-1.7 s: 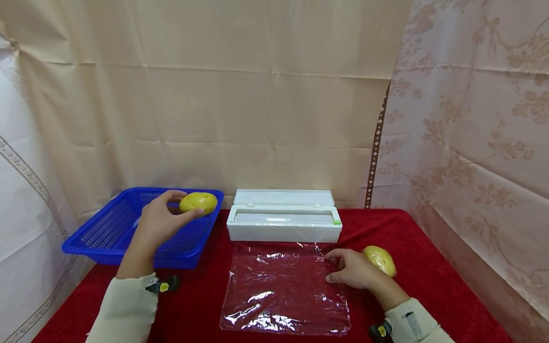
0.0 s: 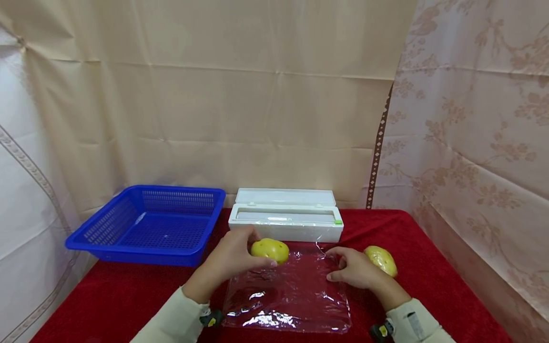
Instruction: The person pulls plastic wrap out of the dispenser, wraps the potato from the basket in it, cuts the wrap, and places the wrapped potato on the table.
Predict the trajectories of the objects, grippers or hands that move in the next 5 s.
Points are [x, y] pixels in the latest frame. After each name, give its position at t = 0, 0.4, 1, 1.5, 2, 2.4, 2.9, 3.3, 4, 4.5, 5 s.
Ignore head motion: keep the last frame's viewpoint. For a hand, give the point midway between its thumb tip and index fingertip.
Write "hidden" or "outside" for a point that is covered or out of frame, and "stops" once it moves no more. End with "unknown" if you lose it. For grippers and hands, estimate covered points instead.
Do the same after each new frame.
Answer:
yellow potato: [270, 252] [282, 268] [291, 280] stops
left hand: [269, 254] [281, 270] [290, 282] [290, 284] [285, 286] [284, 279] [282, 281] [281, 281] [262, 288] [251, 296] [250, 298]

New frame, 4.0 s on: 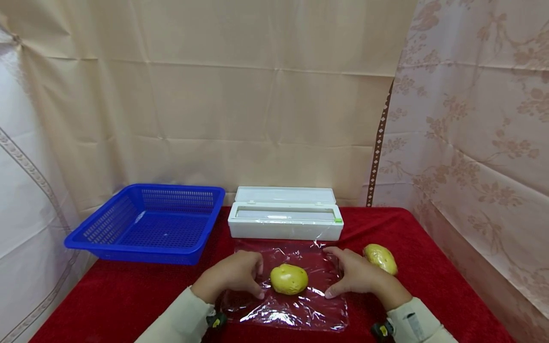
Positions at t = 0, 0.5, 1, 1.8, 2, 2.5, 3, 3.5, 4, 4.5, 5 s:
clear plastic wrap sheet: [287, 288] [287, 288] [287, 288] [285, 285] [285, 285] [286, 279] [285, 276] [285, 272] [285, 271] stops
left hand: [262, 287] [250, 294] [250, 296] [249, 323] [248, 320] [247, 307] [243, 304] [251, 299] [253, 285] [253, 273] [253, 271]
right hand: [325, 270] [325, 276] [326, 276] [333, 331] [333, 327] [334, 315] [338, 310] [339, 303] [339, 290] [337, 278] [335, 274]

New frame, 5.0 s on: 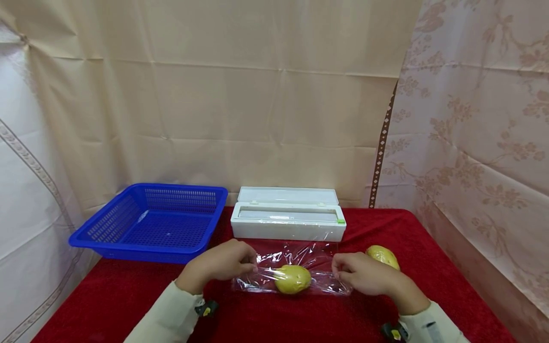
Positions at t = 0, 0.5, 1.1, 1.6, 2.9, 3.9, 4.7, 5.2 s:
left hand: [256, 271] [256, 276] [256, 279] [257, 278] [257, 285] [256, 287] [286, 283] [285, 282]
right hand: [338, 276] [332, 277] [330, 281] [330, 282] [324, 285] [325, 285] [306, 286] [304, 282]

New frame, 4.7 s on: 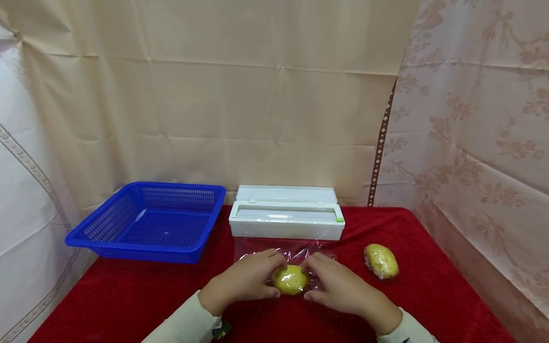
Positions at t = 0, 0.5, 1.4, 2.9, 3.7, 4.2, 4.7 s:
yellow potato: [290, 280] [290, 280] [290, 282] [289, 276] [290, 267] [289, 261] [290, 258]
clear plastic wrap sheet: [288, 265] [289, 264] [288, 264] [288, 260] [289, 257] [289, 254] [290, 252]
left hand: [284, 282] [283, 281] [283, 281] [281, 270] [282, 267] [281, 257] [280, 256]
right hand: [305, 285] [303, 281] [298, 287] [297, 272] [299, 260] [301, 254] [300, 249]

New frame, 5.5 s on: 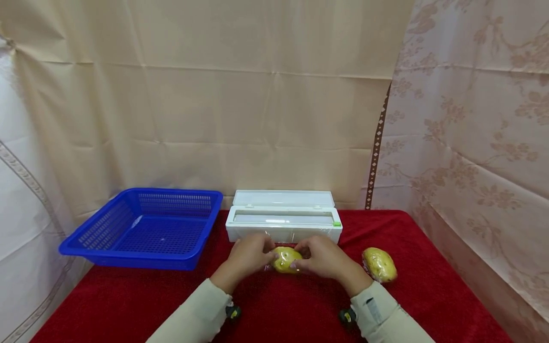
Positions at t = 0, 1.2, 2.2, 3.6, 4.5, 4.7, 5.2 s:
clear plastic wrap sheet: [287, 253] [288, 251] [292, 253] [297, 253] [319, 255] stops
left hand: [277, 254] [285, 255] [283, 255] [285, 253] [336, 222] stops
right hand: [293, 261] [294, 252] [316, 224] [333, 220] stops

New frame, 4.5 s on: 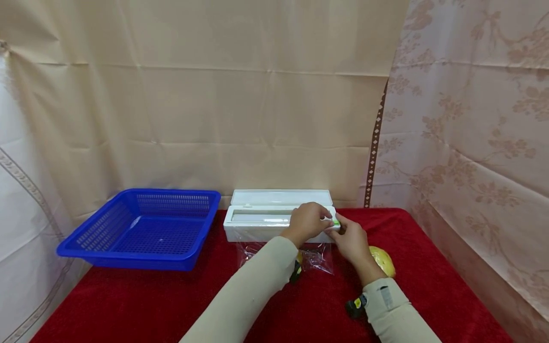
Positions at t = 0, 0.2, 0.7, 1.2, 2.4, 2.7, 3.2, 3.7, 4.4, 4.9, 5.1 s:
green slide cutter tab: [335, 223] [335, 223] [333, 223] [332, 223] [311, 222] [304, 222] [294, 221] [287, 222] [284, 221] [273, 222] [269, 221]
left hand: [333, 221] [337, 222] [334, 223] [331, 222] [310, 221] [303, 221] [292, 221] [285, 222] [283, 222] [273, 222] [269, 221]

